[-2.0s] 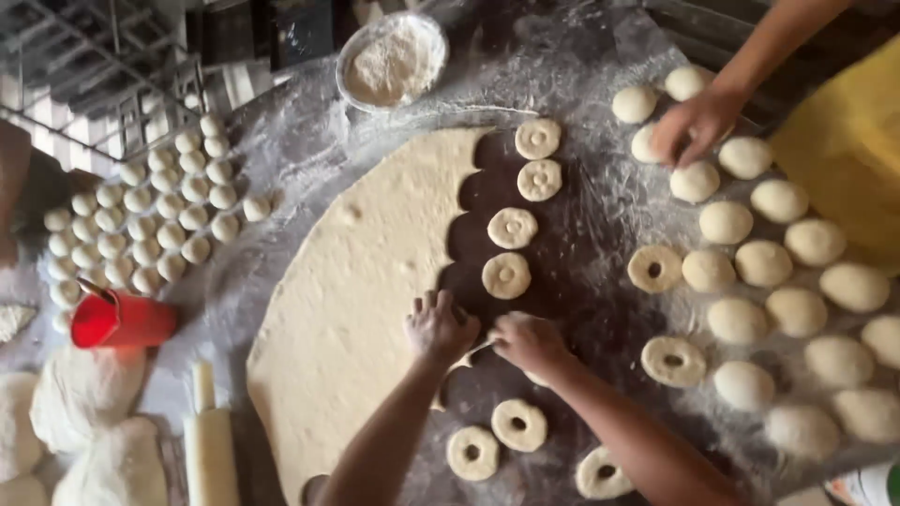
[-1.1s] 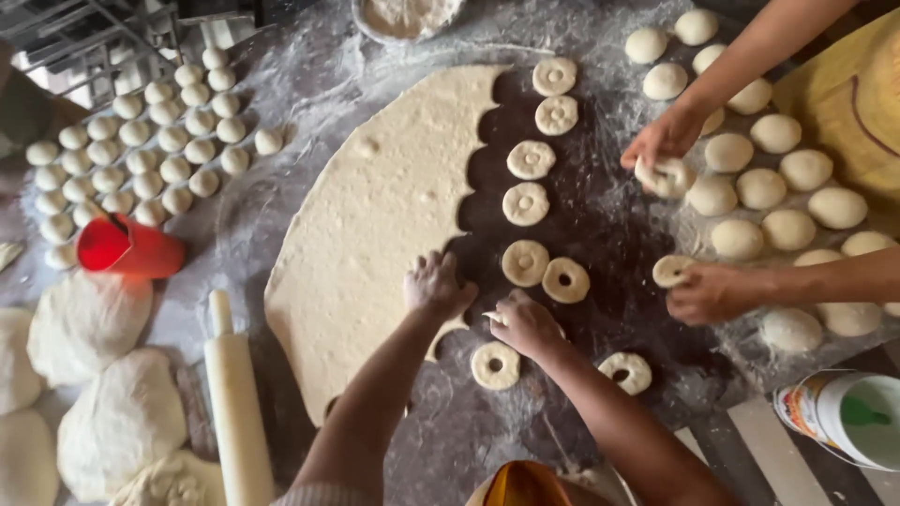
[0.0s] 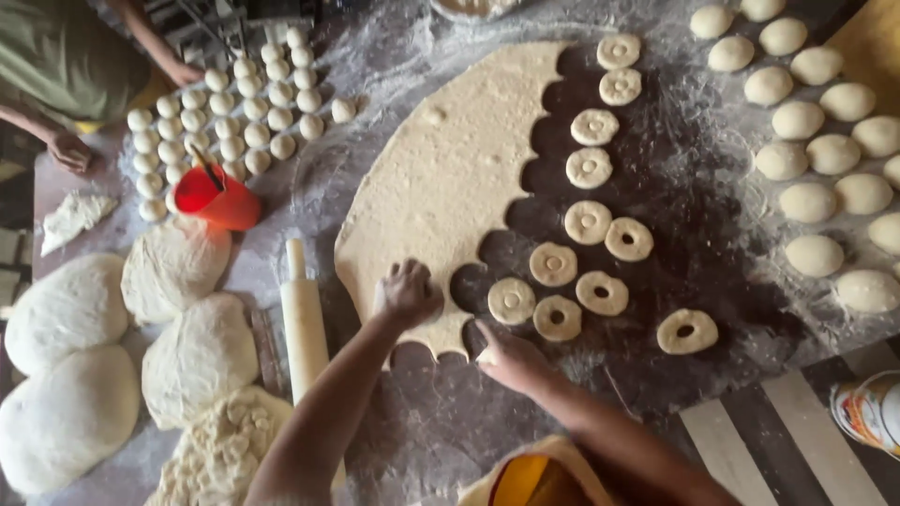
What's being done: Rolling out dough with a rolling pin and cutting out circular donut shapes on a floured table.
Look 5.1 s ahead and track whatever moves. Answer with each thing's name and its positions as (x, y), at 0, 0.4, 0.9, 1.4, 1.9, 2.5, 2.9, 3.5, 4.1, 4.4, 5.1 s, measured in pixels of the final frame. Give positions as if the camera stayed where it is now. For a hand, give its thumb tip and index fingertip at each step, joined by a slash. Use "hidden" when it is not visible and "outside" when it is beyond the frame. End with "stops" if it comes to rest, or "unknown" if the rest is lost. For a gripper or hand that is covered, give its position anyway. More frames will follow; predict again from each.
round metal donut cutter: (419, 302) (436, 326) (389, 421) (383, 430) (393, 315) (387, 321) (346, 272) (342, 258) (371, 362) (387, 421) (387, 421)
dough trimmings: (485, 358) (456, 357) (434, 359) (411, 346) (407, 351) (394, 378) (380, 334) (366, 371) (547, 379) (534, 390) (482, 394)
left hand: (431, 287)/(426, 280) (457, 313)/(439, 294) (367, 378)/(401, 374) (363, 402)/(383, 393) (415, 327)/(416, 287) (396, 288)/(386, 293) (358, 264)/(350, 256) (360, 232)/(332, 223) (414, 401)/(382, 384) (492, 412)/(488, 408) (448, 383)/(487, 367)
right hand: (484, 361)/(481, 329) (465, 350)/(467, 346) (443, 379)/(431, 364) (416, 350)/(409, 348) (413, 353)/(404, 324) (406, 399)/(394, 386) (377, 349)/(371, 320) (371, 369)/(372, 363) (548, 359)/(549, 361) (529, 395)/(531, 372) (477, 410)/(457, 378)

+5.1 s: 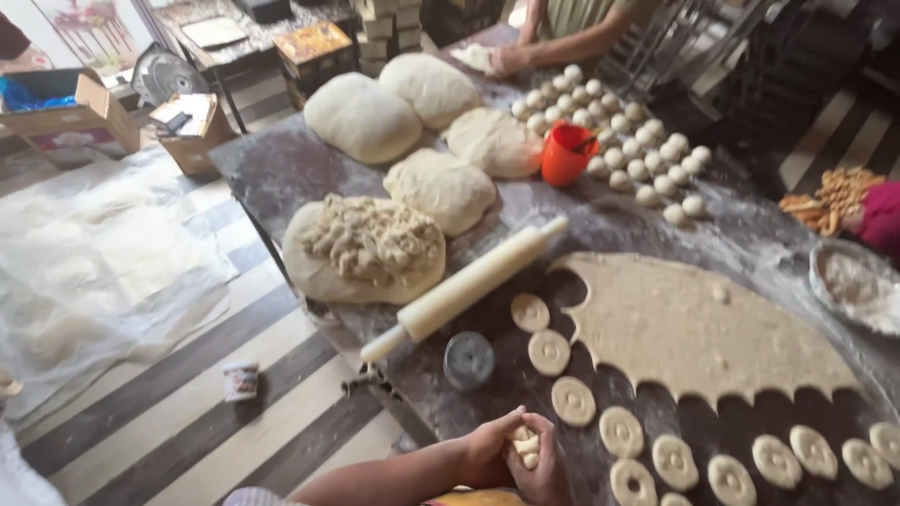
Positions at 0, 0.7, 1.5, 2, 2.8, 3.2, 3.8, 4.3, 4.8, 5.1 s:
dough trimmings: (525, 444) (418, 277) hidden hidden hidden hidden hidden hidden hidden hidden
small dough centre pieces: hidden hidden hidden (531, 320) (583, 412) (604, 442) (659, 474) (673, 456) (730, 483) (728, 505)
left hand: (520, 409)/(548, 440) (425, 266)/(426, 265) (396, 246)/(395, 219) (476, 388)/(492, 369) (481, 385)/(497, 366) (478, 386)/(495, 366) (482, 377)/(495, 359) (495, 352)/(491, 330) (489, 347)/(482, 328) (484, 345)/(477, 328)
right hand: (507, 445)/(529, 416) (503, 374)/(518, 360) (535, 385)/(533, 381) (530, 317)/(530, 323) (592, 405)/(589, 405) (609, 441)/(610, 444) (662, 469)/(668, 473) (674, 451)/(674, 458) (740, 480)/(744, 484) outside

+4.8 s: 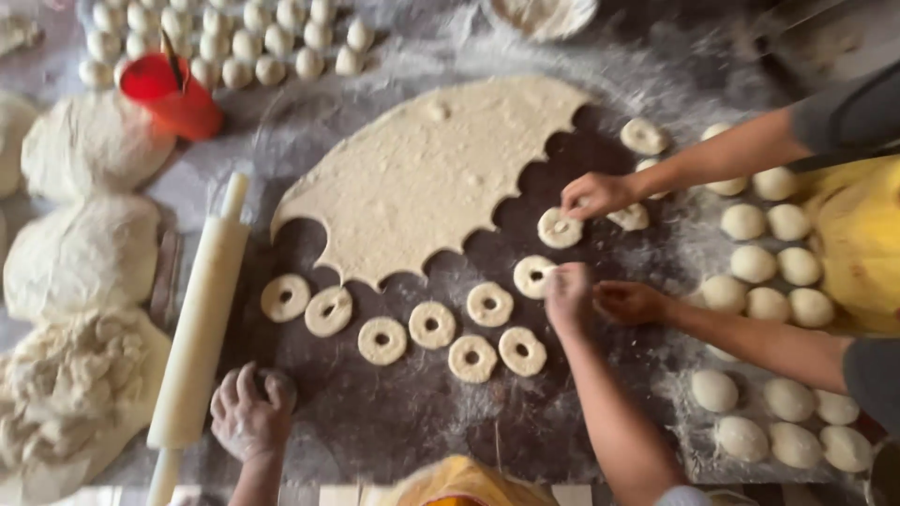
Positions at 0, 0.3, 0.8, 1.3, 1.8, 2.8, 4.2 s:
small dough centre pieces: (551, 278) (561, 298) (577, 332) (594, 367) (602, 380) hidden hidden
left hand: (273, 380)/(252, 368) (267, 384)/(247, 373) (265, 380)/(244, 369) (259, 370)/(248, 365) (281, 348)/(271, 343) (379, 373)/(418, 370) unknown
right hand: (555, 270)/(561, 269) (582, 314)/(583, 310) (584, 332)/(584, 328) (582, 365)/(595, 351) (590, 382)/(606, 367) (396, 381)/(396, 372) (306, 290)/(319, 275)

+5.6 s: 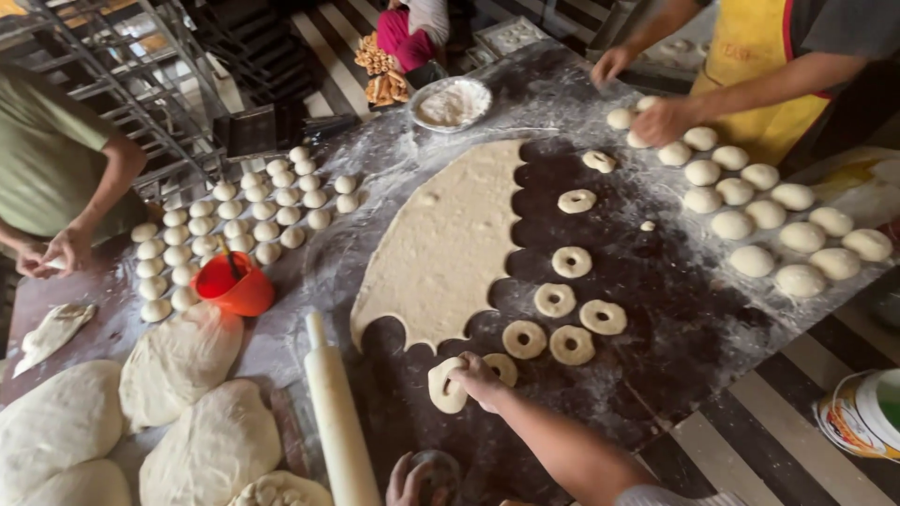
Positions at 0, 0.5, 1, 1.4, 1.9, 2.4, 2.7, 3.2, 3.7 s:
dough ring: (449, 385) (558, 377) (615, 190) stops
dough ring: (498, 371) (566, 367) (626, 186) stops
dough ring: (525, 339) (525, 339) (525, 339) (525, 339) (498, 343) (514, 318) (514, 325) (598, 214) (602, 154)
dough ring: (554, 299) (554, 299) (554, 299) (554, 299) (554, 299) (528, 315) (524, 324) (608, 220) (603, 164)
dough ring: (571, 344) (571, 344) (571, 344) (571, 344) (571, 344) (571, 344) (571, 344) (571, 344) (566, 320)
small dough centre pieces: hidden hidden (644, 211) (642, 239) (670, 297) stops
left hand: (444, 485)/(428, 457) (441, 440)/(417, 436) (420, 426)/(399, 432) (435, 421)/(405, 432) (490, 348)/(468, 346) (501, 321)/(492, 322) (506, 325)/(493, 331) (601, 203)/(582, 198) (561, 327)/(541, 313)
right hand: (450, 371)/(449, 363) (561, 363)/(554, 359) (648, 196)/(654, 183) (640, 239)/(639, 233) (672, 294)/(667, 289) (679, 304)/(673, 292) (675, 303)/(670, 292) (679, 303)/(676, 291) (680, 299)/(678, 291)

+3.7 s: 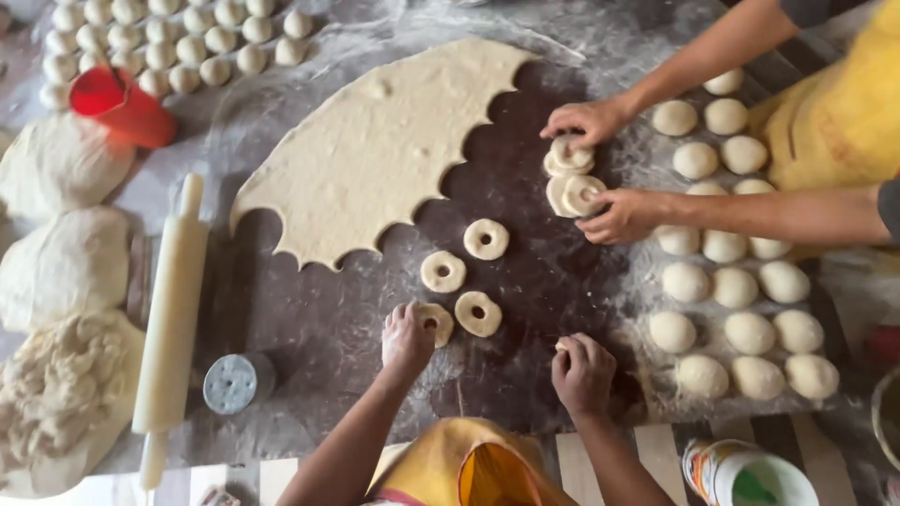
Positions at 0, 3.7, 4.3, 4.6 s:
left hand: (430, 326)/(419, 303) (152, 355)/(154, 348) (105, 369)/(46, 373) (87, 384)/(45, 382)
right hand: (563, 352)/(565, 343) (610, 106)/(579, 96) (611, 205)/(592, 200) (572, 252)/(569, 247)

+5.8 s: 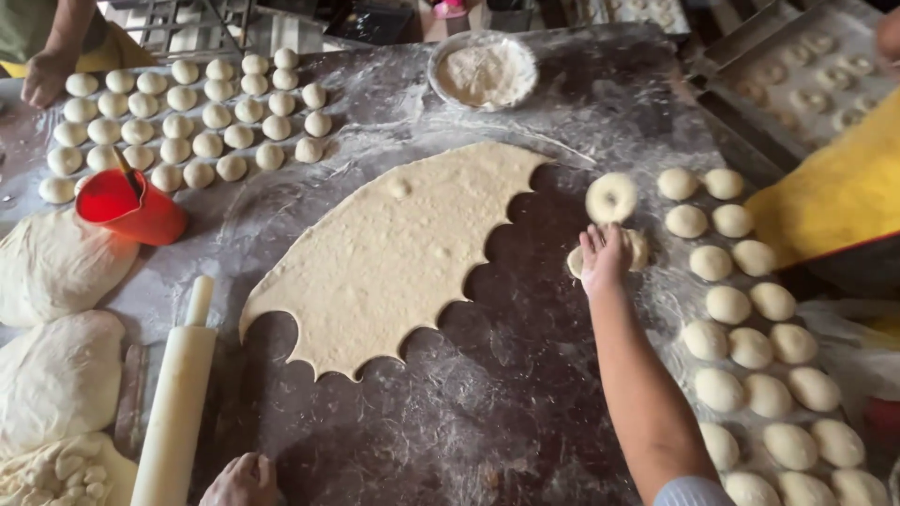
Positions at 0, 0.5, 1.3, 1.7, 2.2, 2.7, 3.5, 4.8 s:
rolled dough sheet: (391, 253) (392, 250) (398, 255) (391, 263) (416, 378) (421, 427) (397, 426) (418, 444)
left hand: (263, 460)/(260, 463) (262, 460)/(259, 467) (339, 341)/(311, 359) (335, 359)/(329, 341) (322, 463)/(332, 444) (310, 499)/(301, 472) (329, 487)/(323, 436) (361, 387)/(355, 344)
right hand: (598, 232)/(595, 234) (461, 256)/(480, 252) (479, 268)/(479, 258) (484, 301)/(482, 292) (516, 476)/(517, 461) outside (424, 405)/(452, 366) (438, 490)/(452, 458)

